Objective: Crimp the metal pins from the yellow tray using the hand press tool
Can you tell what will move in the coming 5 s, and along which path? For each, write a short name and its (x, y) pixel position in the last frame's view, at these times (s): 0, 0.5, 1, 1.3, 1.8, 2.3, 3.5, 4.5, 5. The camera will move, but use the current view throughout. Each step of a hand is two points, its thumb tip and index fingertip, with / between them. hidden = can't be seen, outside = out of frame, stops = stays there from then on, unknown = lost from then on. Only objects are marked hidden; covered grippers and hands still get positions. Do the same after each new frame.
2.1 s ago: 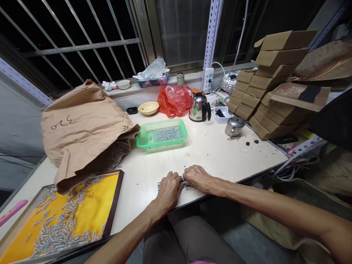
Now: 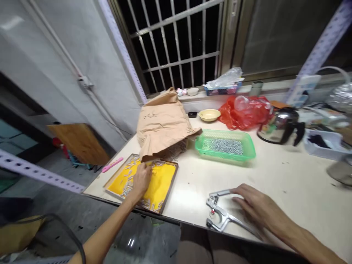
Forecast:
silver hand press pliers: (224, 213) (228, 211) (231, 207) (231, 206) (232, 207) (236, 208) (239, 196) (221, 213) (226, 207)
left hand: (151, 171)/(152, 172) (197, 192)/(194, 196) (218, 206)/(212, 212) (220, 209)/(211, 216) (222, 210)/(211, 216) (222, 207)/(218, 207) (234, 196)/(232, 195) outside/(261, 246) (157, 175)/(159, 176)
right hand: (236, 196)/(231, 193) (238, 216)/(237, 221) (238, 209)/(238, 213) (238, 209)/(238, 212) (239, 214)/(229, 180) (240, 213)/(240, 199) (239, 194)/(241, 196) (209, 212)/(213, 215) (221, 151)/(217, 152)

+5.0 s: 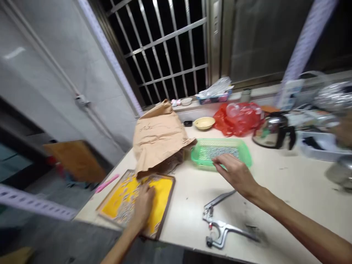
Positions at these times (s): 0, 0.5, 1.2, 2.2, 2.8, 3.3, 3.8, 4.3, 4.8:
silver hand press pliers: (224, 227) (223, 219) (226, 220) (228, 223) (227, 222) (238, 220) (239, 218) (241, 222) (220, 223)
left hand: (154, 192)/(156, 193) (173, 193)/(172, 194) (221, 225)/(210, 230) (225, 233)/(209, 237) (221, 228)/(206, 237) (235, 226)/(239, 206) (237, 223)/(237, 215) (238, 228)/(241, 214) outside/(265, 245)
right hand: (215, 164)/(211, 164) (230, 216)/(230, 212) (239, 222)/(240, 228) (242, 235)/(229, 192) (239, 230)/(236, 203) (240, 229)/(238, 208) (244, 223)/(242, 219) (244, 222)/(242, 211) (230, 199)/(226, 199)

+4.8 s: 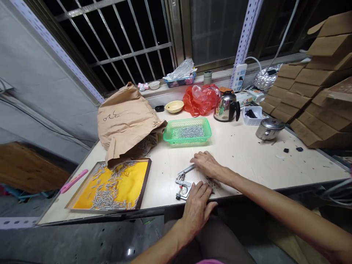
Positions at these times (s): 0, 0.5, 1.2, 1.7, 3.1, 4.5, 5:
silver hand press pliers: (186, 184) (184, 180) (186, 188) (189, 186) (189, 185) (194, 185) (200, 179)
left hand: (216, 204)/(215, 188) (153, 205)/(157, 201) (129, 181)/(130, 183) (178, 188)/(174, 195) (185, 191)/(177, 198) (191, 190)/(194, 178) (199, 186)/(202, 173)
right hand: (194, 166)/(192, 167) (173, 193)/(173, 195) (193, 172)/(191, 170) (203, 188)/(203, 192) (199, 193)/(192, 167) (199, 189)/(196, 176) (205, 188)/(204, 177)

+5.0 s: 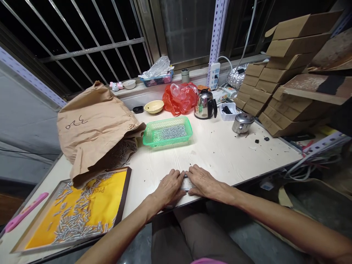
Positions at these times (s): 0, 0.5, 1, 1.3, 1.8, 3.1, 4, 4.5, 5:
silver hand press pliers: (185, 183) (184, 179) (180, 181) (172, 192) (170, 199) (173, 195) (173, 187) stops
left hand: (184, 191)/(186, 176) (183, 182)/(181, 179) (185, 187)/(187, 179) (196, 198)/(199, 190) (190, 227)/(193, 217) (98, 197)/(102, 198) (167, 192)/(164, 199) (168, 193)/(164, 202) (169, 193)/(163, 204)
right hand: (190, 192)/(188, 180) (186, 180)/(187, 177) (186, 178)/(184, 171) (184, 165)/(184, 165) (162, 203)/(165, 204) (182, 194)/(181, 195) (184, 183)/(183, 185) (184, 192)/(177, 166) (183, 188)/(180, 171)

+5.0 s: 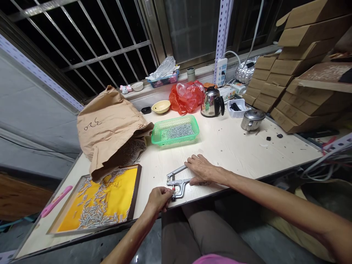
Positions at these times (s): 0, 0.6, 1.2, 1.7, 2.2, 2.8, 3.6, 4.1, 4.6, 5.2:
silver hand press pliers: (181, 183) (182, 185) (181, 186) (181, 186) (183, 187) (183, 185) (190, 176) (188, 177) (178, 185) (181, 194)
left hand: (176, 188)/(171, 198) (177, 193)/(172, 200) (179, 194)/(173, 199) (176, 196)/(173, 199) (177, 195)/(173, 198) (180, 191)/(178, 185) (190, 178)/(189, 175) (194, 187)/(193, 174) (209, 198)/(205, 183) (206, 207)/(206, 195)
right hand: (191, 184)/(188, 168) (188, 160)/(189, 163) (189, 186)/(182, 165) (188, 160)/(189, 162) (193, 191)/(188, 166) (195, 187)/(195, 175) (194, 176)/(194, 174) (192, 172)/(193, 168) (180, 176)/(180, 176) (161, 183)/(158, 185)

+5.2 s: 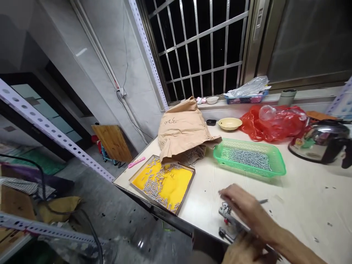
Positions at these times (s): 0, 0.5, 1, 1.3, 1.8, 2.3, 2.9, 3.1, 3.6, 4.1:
silver hand press pliers: (234, 224) (238, 217) (238, 217) (238, 217) (238, 217) (238, 217) (238, 217) (238, 217) (232, 216) (233, 216)
small metal pin: hidden hidden hidden (205, 197) (232, 206) (186, 194) (178, 197) (172, 190) (209, 209) (227, 217)
left hand: outside/(279, 257) (162, 178)/(163, 179) (162, 178)/(162, 181) (206, 197)/(204, 197) (239, 212)/(235, 206) (192, 201)/(189, 194) (180, 199)/(178, 195) (175, 194)/(173, 191) (212, 210)/(208, 209) (233, 216)/(223, 220)
right hand: (227, 198)/(222, 198) (258, 176)/(255, 165) (277, 231)/(266, 221) (264, 226)/(252, 215) (235, 207)/(233, 206) (189, 193)/(186, 194) (182, 193)/(178, 194) (175, 182)/(172, 180) (237, 212)/(227, 204) (269, 235)/(262, 233)

